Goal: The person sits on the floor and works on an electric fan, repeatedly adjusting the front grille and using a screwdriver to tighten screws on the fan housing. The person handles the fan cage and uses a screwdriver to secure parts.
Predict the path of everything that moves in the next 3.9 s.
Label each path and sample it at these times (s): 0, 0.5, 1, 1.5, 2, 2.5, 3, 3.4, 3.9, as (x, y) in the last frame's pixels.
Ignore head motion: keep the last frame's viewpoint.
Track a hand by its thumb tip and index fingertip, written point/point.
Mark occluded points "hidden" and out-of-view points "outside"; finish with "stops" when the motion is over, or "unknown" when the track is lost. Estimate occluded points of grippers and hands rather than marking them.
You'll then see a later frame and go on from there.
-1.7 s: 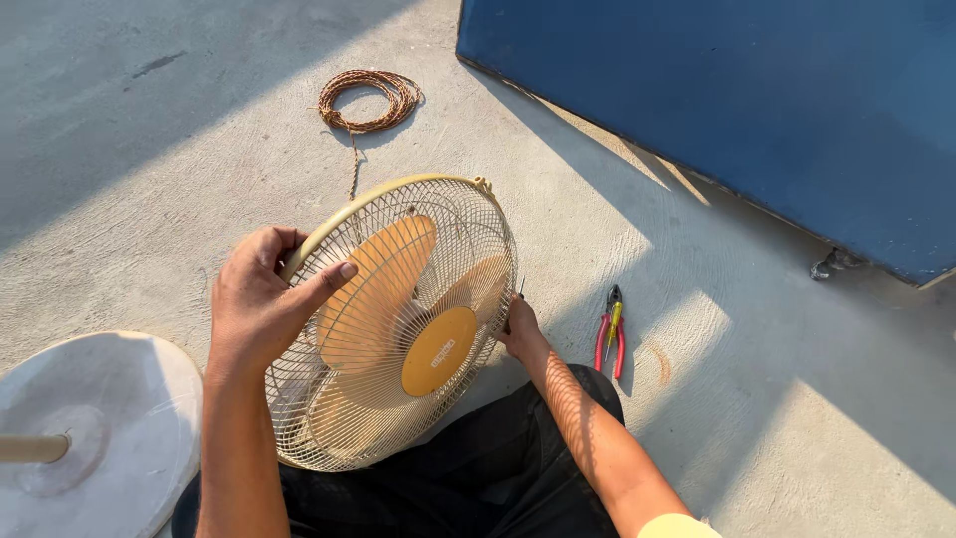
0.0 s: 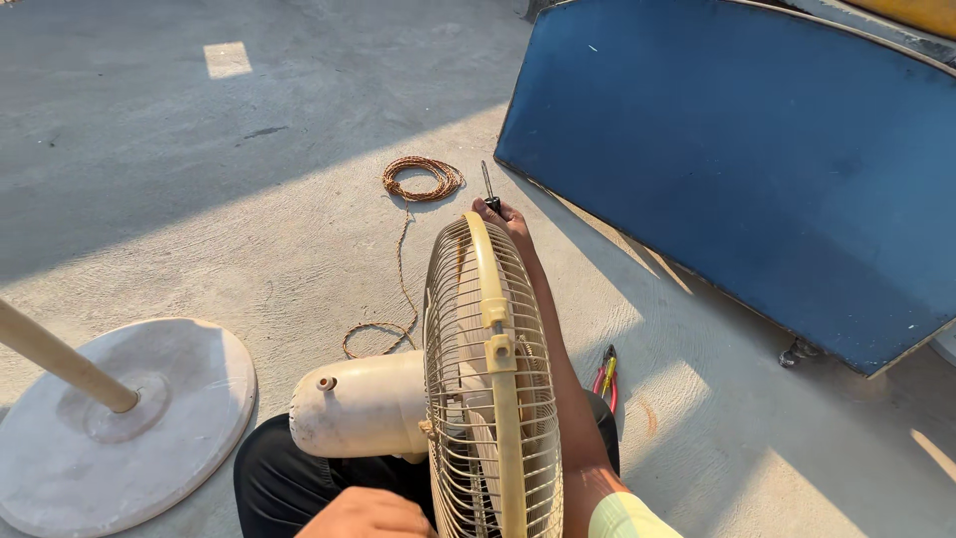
beige fan head with wire cage: (463, 392) (488, 368) (472, 359) (459, 363) (460, 364) (456, 366) (453, 362) (455, 362) (471, 357)
black-handled screwdriver: (491, 199) (502, 185) (586, 276) (597, 323) (627, 303) (602, 360) (563, 339) (522, 335) (529, 287)
right hand: (478, 199)/(479, 219) (497, 208)/(492, 219) (563, 271)/(548, 262) (586, 312)/(567, 304) (624, 327)/(669, 293) (606, 373)/(690, 405) (559, 363)/(616, 389) (515, 407)/(519, 412) (521, 342)/(551, 318)

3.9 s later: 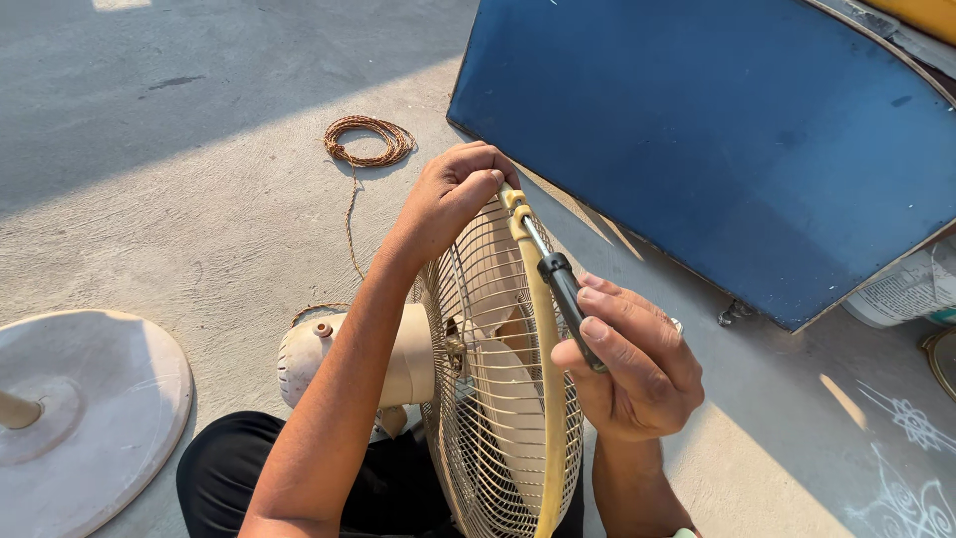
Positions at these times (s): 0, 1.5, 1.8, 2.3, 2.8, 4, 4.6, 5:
beige fan head with wire cage: (472, 356) (477, 346) (473, 341) (477, 336) (476, 340) (478, 338) (491, 350) (501, 350)
black-handled screwdriver: (563, 291) (594, 255) (580, 252) (585, 238) (582, 251) (589, 228) (599, 253) (606, 272)
left hand: (495, 180)/(512, 188) (483, 167)/(499, 171) (480, 168)/(493, 171) (472, 165)/(489, 166) (482, 169)/(497, 168) (508, 177)/(490, 169) (531, 210)/(523, 177) (536, 215)/(532, 183)
right hand: (553, 354)/(590, 329) (596, 281)/(641, 263) (572, 288)/(621, 254) (588, 269)/(627, 253) (562, 282)/(621, 245) (585, 248)/(638, 239) (588, 269)/(633, 234) (583, 305)/(613, 275)

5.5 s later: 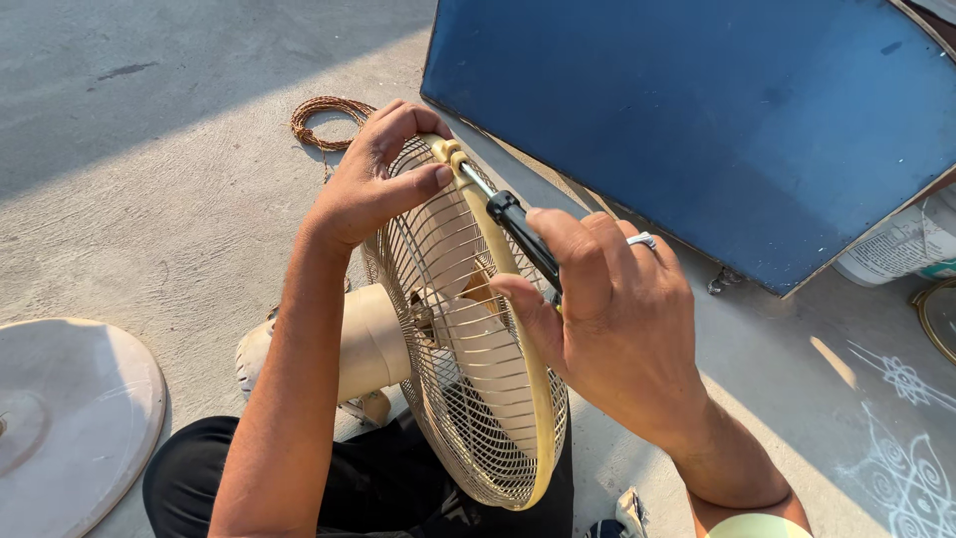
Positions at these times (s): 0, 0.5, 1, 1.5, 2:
beige fan head with wire cage: (433, 324) (438, 329) (447, 341) (444, 334) (437, 324)
black-handled screwdriver: (515, 227) (526, 237) (512, 276) (551, 248) (528, 230)
left hand: (455, 180)/(453, 144) (456, 184)/(455, 147) (478, 201)/(476, 162) (469, 194)/(469, 153) (454, 180)/(453, 143)
right hand: (509, 283)/(552, 239) (516, 277)/(580, 231) (495, 358)/(504, 315) (568, 296)/(593, 276) (528, 278)/(561, 238)

